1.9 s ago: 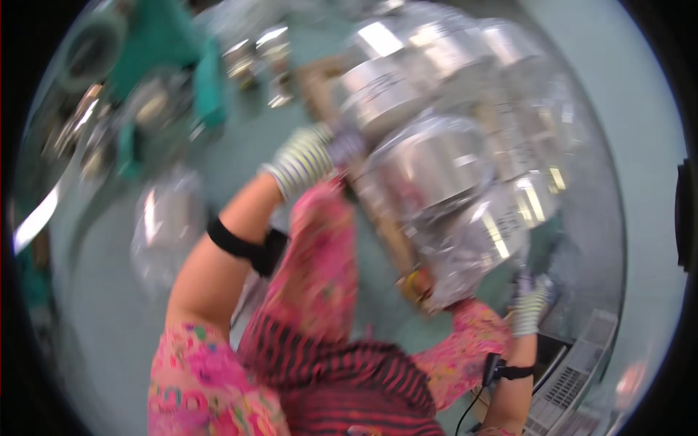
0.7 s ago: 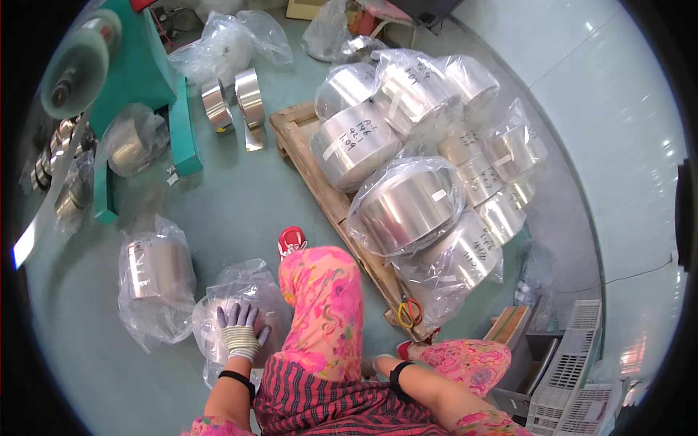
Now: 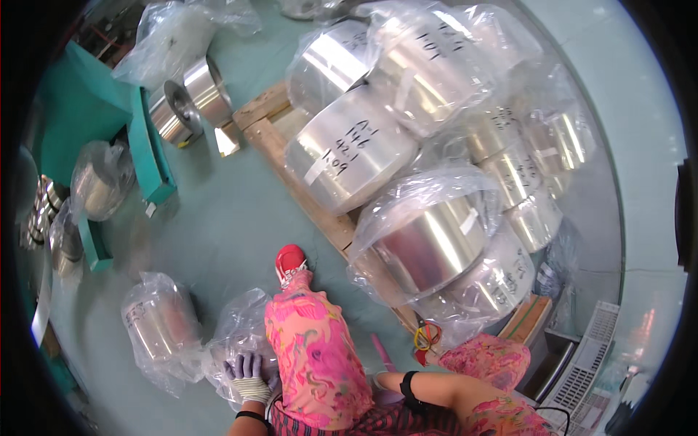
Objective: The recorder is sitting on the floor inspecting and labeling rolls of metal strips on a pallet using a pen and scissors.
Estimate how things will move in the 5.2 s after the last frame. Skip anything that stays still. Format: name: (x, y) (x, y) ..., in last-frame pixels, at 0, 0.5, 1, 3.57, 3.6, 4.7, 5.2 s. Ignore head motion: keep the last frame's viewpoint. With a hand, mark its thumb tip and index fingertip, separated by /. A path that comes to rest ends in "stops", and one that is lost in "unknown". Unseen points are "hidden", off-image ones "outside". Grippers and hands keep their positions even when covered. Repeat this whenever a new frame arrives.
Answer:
black marker pen: hidden (417, 309) (389, 196) (421, 192) stops
left hand: (272, 376)/(258, 358) (257, 341)/(248, 331) (316, 130)/(318, 130) (293, 49)/(299, 52) (296, 45)/(302, 49) (310, 131)/(311, 133) (274, 103)/(275, 106)
right hand: (351, 375)/(345, 372) (407, 322)/(410, 312) (404, 200)/(406, 190) (416, 187)/(416, 177) (417, 187)/(417, 176) (414, 186)/(413, 177) (425, 190)/(414, 169)

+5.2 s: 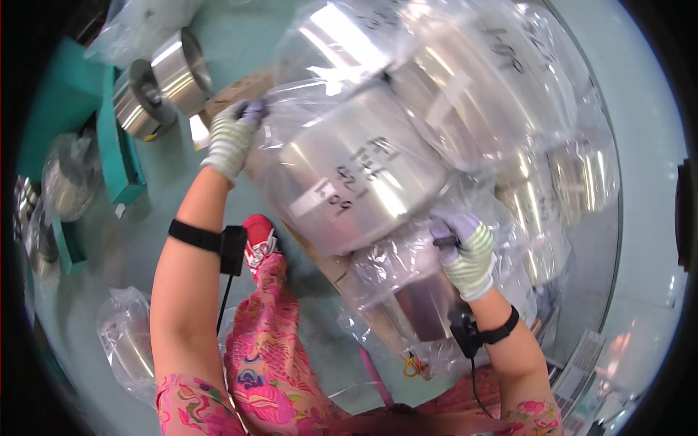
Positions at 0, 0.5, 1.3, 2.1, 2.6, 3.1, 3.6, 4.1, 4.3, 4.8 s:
clear plastic bag marked A-1 146 42.1 1.09: (349, 166) (336, 160) (364, 167) (347, 162) (404, 181) (344, 156) (363, 172) (357, 168) (363, 164) (354, 157)
black marker pen: (446, 241) (411, 296) (414, 285) (421, 279) (428, 273) (433, 272) (448, 268) (419, 242) (435, 240) (396, 209)
left hand: (259, 100)/(262, 103) (362, 253)/(377, 233) (388, 217)/(384, 205) (386, 230)/(383, 216) (359, 237)/(365, 230) (387, 231)/(390, 216) (359, 268)/(355, 261) (392, 231)/(390, 220) (389, 217)/(381, 212) (431, 187)/(422, 156)
right hand: (446, 239)/(437, 213) (427, 287)/(428, 269) (435, 271)/(433, 265) (433, 279)/(434, 262) (436, 272)/(442, 253) (439, 269)/(442, 253) (446, 263)/(452, 251) (435, 238)/(426, 218) (445, 244)/(436, 227) (415, 215)/(414, 209)

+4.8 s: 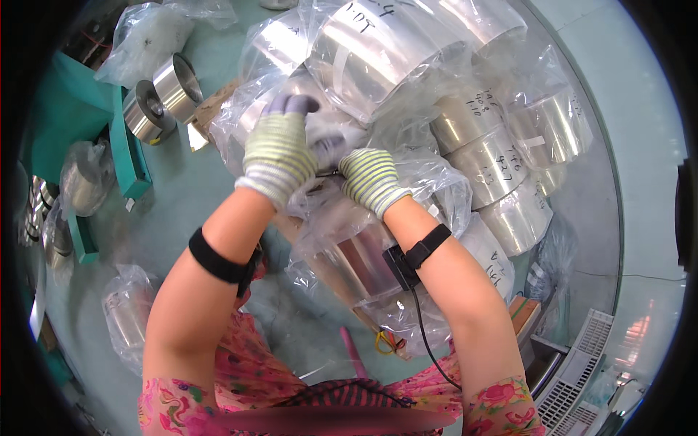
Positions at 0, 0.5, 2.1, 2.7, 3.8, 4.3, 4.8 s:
clear plastic bag marked A-1 146 42.1 1.09: (289, 133) (284, 136) (293, 136) (286, 135) (273, 142) (282, 137) (271, 135)
black marker pen: (329, 172) (415, 138) (335, 168) (287, 130) (265, 158) (262, 146) (268, 100)
left hand: (330, 137)/(319, 114) (291, 171)/(287, 154) (285, 174)/(290, 165) (246, 148)/(238, 125) (255, 172)/(235, 146) (242, 159)/(241, 152) (257, 165)/(241, 134)
right hand: (346, 175)/(347, 172) (399, 131)/(400, 130) (313, 191)/(312, 190) (290, 144)/(292, 129) (283, 145)/(279, 135) (273, 137)/(269, 129) (275, 116)/(274, 93)

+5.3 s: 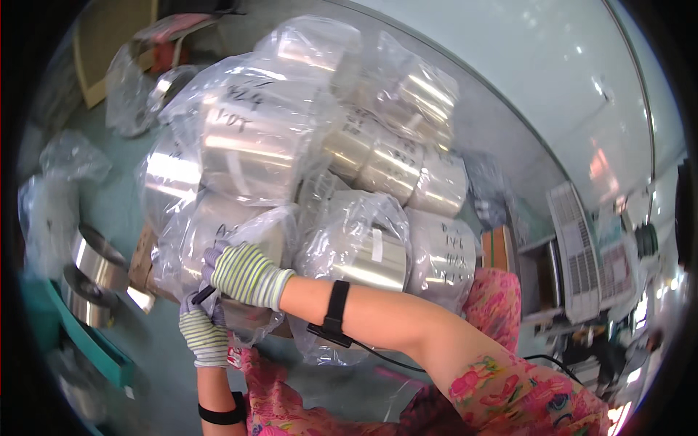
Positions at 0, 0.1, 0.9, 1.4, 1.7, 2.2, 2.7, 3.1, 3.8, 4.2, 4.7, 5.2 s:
clear plastic bag marked A-1 146 42.1 1.09: (227, 249) (229, 245) (213, 263) (230, 243) (230, 244) (225, 239) (228, 240) (224, 238) (229, 248) (233, 255) (220, 256) (220, 256)
black marker pen: (204, 293) (204, 296) (189, 259) (226, 294) (223, 296) (226, 273) (228, 262) (217, 263) (229, 290) (253, 336) (298, 358) (329, 402)
strip of white tape: hidden hidden hidden hidden hidden (207, 309) (207, 309) (212, 303) (207, 321) (218, 366) (242, 409) outside
left hand: (218, 302)/(203, 295) (213, 299)/(200, 294) (204, 280)/(188, 277) (203, 281)/(193, 281) (204, 280)/(197, 281) (204, 280)/(195, 275) (203, 278)/(194, 271) (203, 281)/(195, 272) (208, 302)/(183, 281) (210, 319)/(193, 308) (223, 360)/(204, 344) (262, 428)/(234, 396)
right hand: (219, 279)/(217, 270) (216, 281)/(213, 271) (209, 256)/(198, 244) (230, 282)/(220, 271) (230, 283)/(219, 273) (231, 276)/(219, 266) (234, 270)/(226, 258) (236, 270)/(227, 249) (239, 299)/(239, 284) (258, 361)/(258, 351) (279, 394)/(284, 384) outside/(312, 390)

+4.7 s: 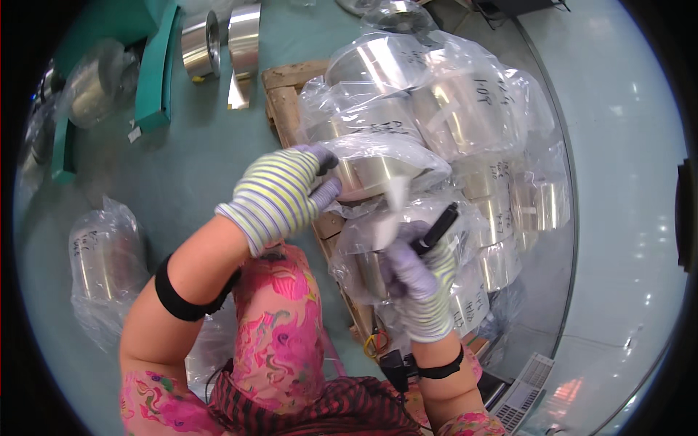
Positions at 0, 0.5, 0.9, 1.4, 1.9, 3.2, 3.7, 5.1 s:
black marker pen: (437, 229) (386, 287) (511, 404) (445, 406) hidden (404, 357) (457, 267) (459, 163)
scissors with yellow and red handles: (375, 342) (375, 342) (375, 342) (375, 342) (375, 342) (398, 373) (459, 270) (457, 170)
strip of white tape: (390, 213) (266, 330) (317, 270) (335, 298) (345, 312) (341, 167) (323, 159) (351, 173)
left hand: (330, 185)/(323, 162) (385, 241)/(381, 202) (369, 260)/(363, 238) (401, 284)/(385, 261) (373, 329)/(360, 321) (385, 153)/(369, 155) (349, 140)/(334, 146) (392, 150)/(380, 149)
right hand: (382, 241)/(384, 241) (348, 336)/(374, 270) (502, 398)/(490, 395) (446, 408)/(439, 407) (407, 350)/(403, 348) (394, 374)/(389, 361) (441, 288)/(433, 258) (443, 178)/(446, 171)

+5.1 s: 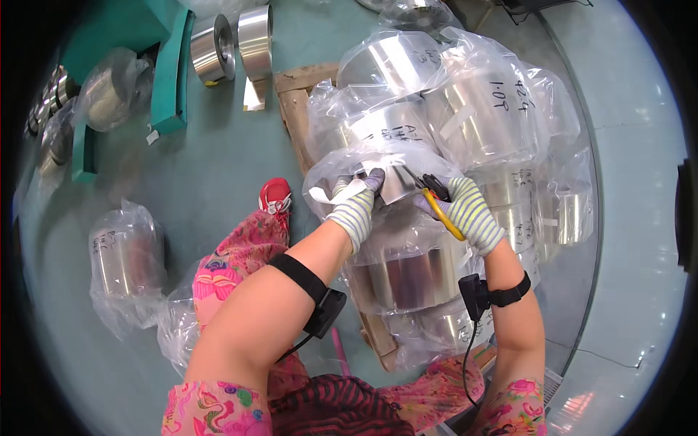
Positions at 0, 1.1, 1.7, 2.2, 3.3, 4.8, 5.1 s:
black marker pen: (437, 186) (423, 194) (453, 247) (436, 221) (418, 194) (414, 193) (415, 186)
scissors with yellow and red handles: (429, 196) (414, 199) (448, 248) (431, 221) (421, 204) stops
strip of white tape: (335, 195) (345, 198) (345, 204) (347, 204) (341, 199) (340, 194) (349, 198)
left hand: (378, 171)/(370, 169) (389, 177)/(389, 175) (393, 189)/(385, 181) (393, 188)/(385, 183) (387, 190)/(385, 186) (377, 170)/(381, 173) (384, 179)/(386, 182)
right hand: (420, 201)/(426, 193) (419, 203)/(421, 186) (439, 255)/(435, 247) (423, 227)/(419, 228) (398, 202)/(409, 212) (400, 201)/(403, 213) (401, 191)/(409, 207)

